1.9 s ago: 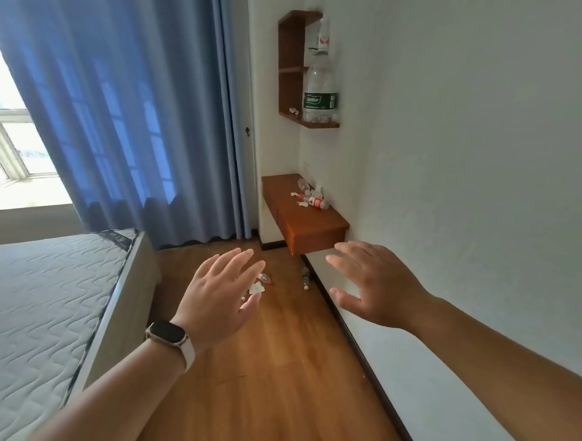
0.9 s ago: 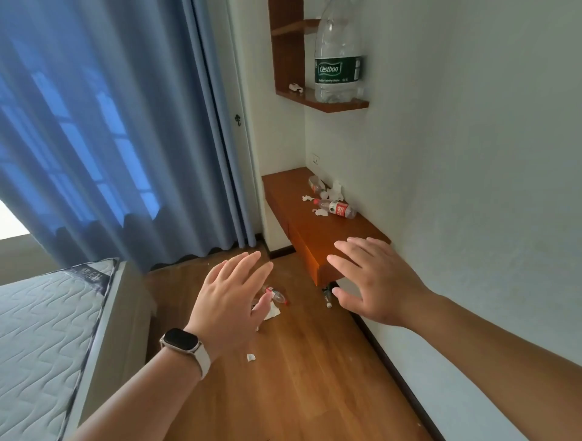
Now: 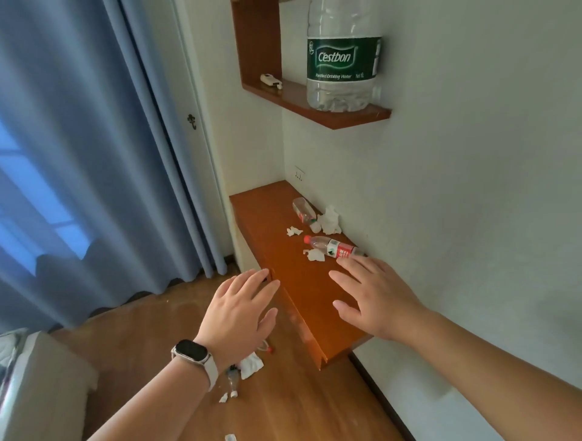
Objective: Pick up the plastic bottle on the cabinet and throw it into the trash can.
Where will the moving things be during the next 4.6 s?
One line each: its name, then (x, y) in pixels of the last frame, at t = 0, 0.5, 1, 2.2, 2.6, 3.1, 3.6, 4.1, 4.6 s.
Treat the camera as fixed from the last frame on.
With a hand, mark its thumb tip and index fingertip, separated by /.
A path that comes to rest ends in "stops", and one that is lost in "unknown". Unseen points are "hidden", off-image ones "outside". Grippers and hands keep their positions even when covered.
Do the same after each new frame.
red-capped plastic water bottle: (336, 248) (336, 248) (336, 248) (332, 251) (334, 252) (347, 250) (365, 290) (389, 429) outside
white-capped plastic bottle: (306, 213) (306, 213) (306, 213) (309, 214) (309, 219) (323, 222) (349, 240) (377, 333) outside
left hand: (274, 309)/(273, 288) (260, 250)/(268, 234) (282, 238)/(289, 227) (297, 211)/(314, 203) (301, 216)/(309, 209) (311, 221)/(320, 210) (336, 241)/(344, 234) (362, 335)/(382, 324) outside
right hand: (333, 301)/(332, 277) (309, 259)/(320, 248) (319, 239)/(325, 230) (329, 250)/(341, 237) (328, 252)/(342, 243) (329, 248)/(350, 246) (344, 275)/(368, 287) (359, 400)/(392, 436) outside

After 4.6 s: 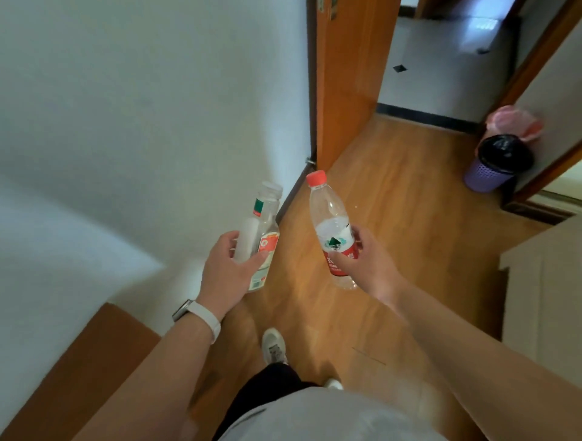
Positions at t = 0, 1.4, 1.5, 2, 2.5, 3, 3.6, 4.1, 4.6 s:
red-capped plastic water bottle: (334, 232) (456, 112) (477, 102) (538, 79) (545, 42) (556, 14) (579, 20) outside (574, 58)
white-capped plastic bottle: (258, 238) (405, 71) (427, 60) (487, 29) outside outside outside outside outside
left hand: (267, 249)/(247, 233) (403, 87)/(395, 81) (425, 76)/(414, 71) (484, 40)/(470, 40) (499, 3)/(487, 7) outside outside outside (576, 14)/(577, 15)
right hand: (328, 252)/(343, 228) (446, 105)/(468, 101) (470, 94)/(492, 90) (538, 63)/(559, 63) (542, 21)/(563, 22) outside outside outside (581, 22)/outside

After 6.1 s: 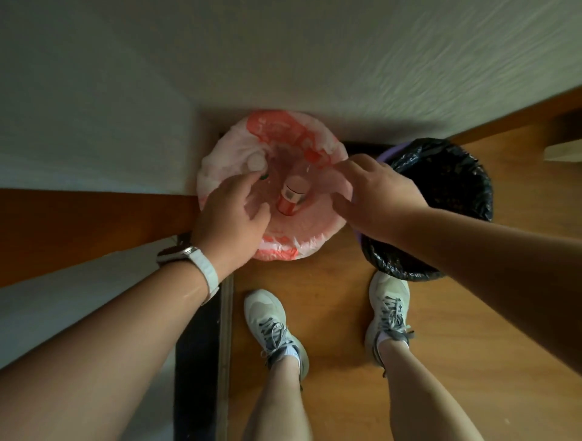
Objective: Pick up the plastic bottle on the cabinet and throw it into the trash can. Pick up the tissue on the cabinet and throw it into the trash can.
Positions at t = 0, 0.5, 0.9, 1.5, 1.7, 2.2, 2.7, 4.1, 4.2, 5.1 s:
left hand: (267, 202)/(264, 176) (192, 289)/(176, 138) unknown

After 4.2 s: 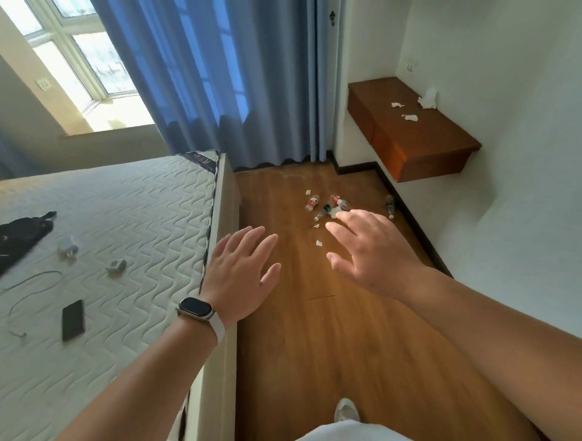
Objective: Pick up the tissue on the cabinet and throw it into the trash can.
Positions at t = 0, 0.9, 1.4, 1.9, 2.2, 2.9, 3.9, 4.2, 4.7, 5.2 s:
large crumpled white tissue: (428, 98) (428, 98) (428, 98) (428, 98) (428, 98) (428, 98) (428, 98) (426, 103) (424, 95) (439, 89)
small white tissue scrap: (394, 105) (394, 105) (394, 105) (394, 105) (394, 105) (394, 105) (397, 107) (397, 107) (404, 96) (425, 85)
left hand: (277, 264)/(271, 238) (296, 143)/(298, 133) (319, 124)/(324, 116) (367, 97)/(369, 91) (387, 89)/(390, 84) (404, 95)/(408, 92) (395, 104)/(396, 106) (395, 103)/(396, 106) (404, 93)/(404, 95) (425, 84)/(425, 83)
right hand: (331, 254)/(334, 229) (332, 140)/(340, 133) (354, 120)/(363, 116) (400, 96)/(406, 94) (418, 89)/(423, 88) (427, 90)/(434, 88) (418, 103)/(425, 98) (421, 105)/(423, 104) (429, 89)/(430, 91) (446, 81)/(447, 83)

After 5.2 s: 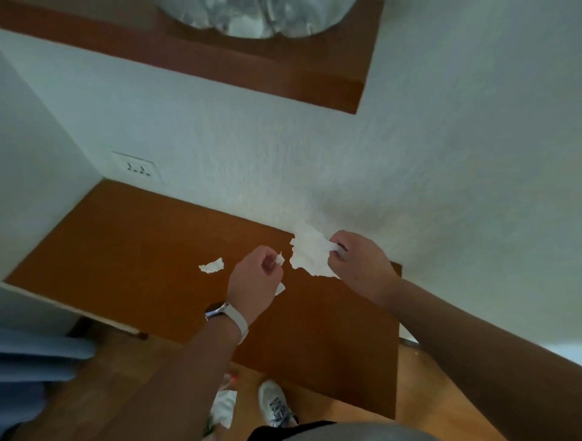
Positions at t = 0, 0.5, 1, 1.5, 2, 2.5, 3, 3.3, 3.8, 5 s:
large crumpled white tissue: (312, 251) (481, 327) outside outside outside outside hidden hidden hidden outside
small white tissue scrap: (279, 260) (443, 333) outside outside outside outside hidden hidden hidden outside
left hand: (280, 262)/(279, 260) (445, 330)/(446, 331) outside outside outside outside unknown
right hand: (334, 250)/(329, 244) (530, 349)/(530, 349) outside outside outside unknown

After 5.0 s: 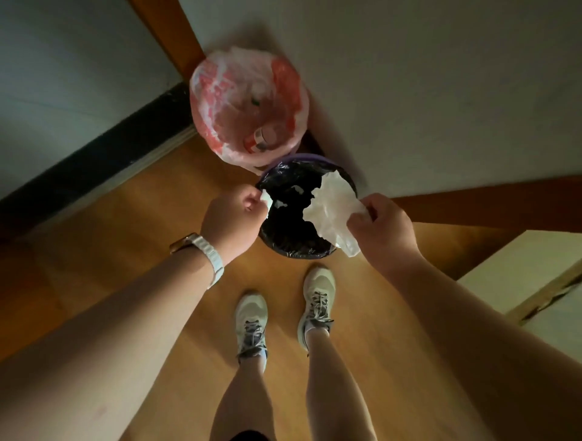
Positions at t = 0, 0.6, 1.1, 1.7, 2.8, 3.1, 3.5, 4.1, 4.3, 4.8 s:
large crumpled white tissue: (334, 211) (310, 204) (303, 206) (303, 206) hidden hidden hidden hidden hidden hidden
left hand: (262, 197)/(263, 206) (283, 207)/(282, 199) (281, 197)/(282, 168) unknown
right hand: (359, 218)/(355, 218) (319, 220)/(321, 210) (331, 209)/(336, 187) unknown

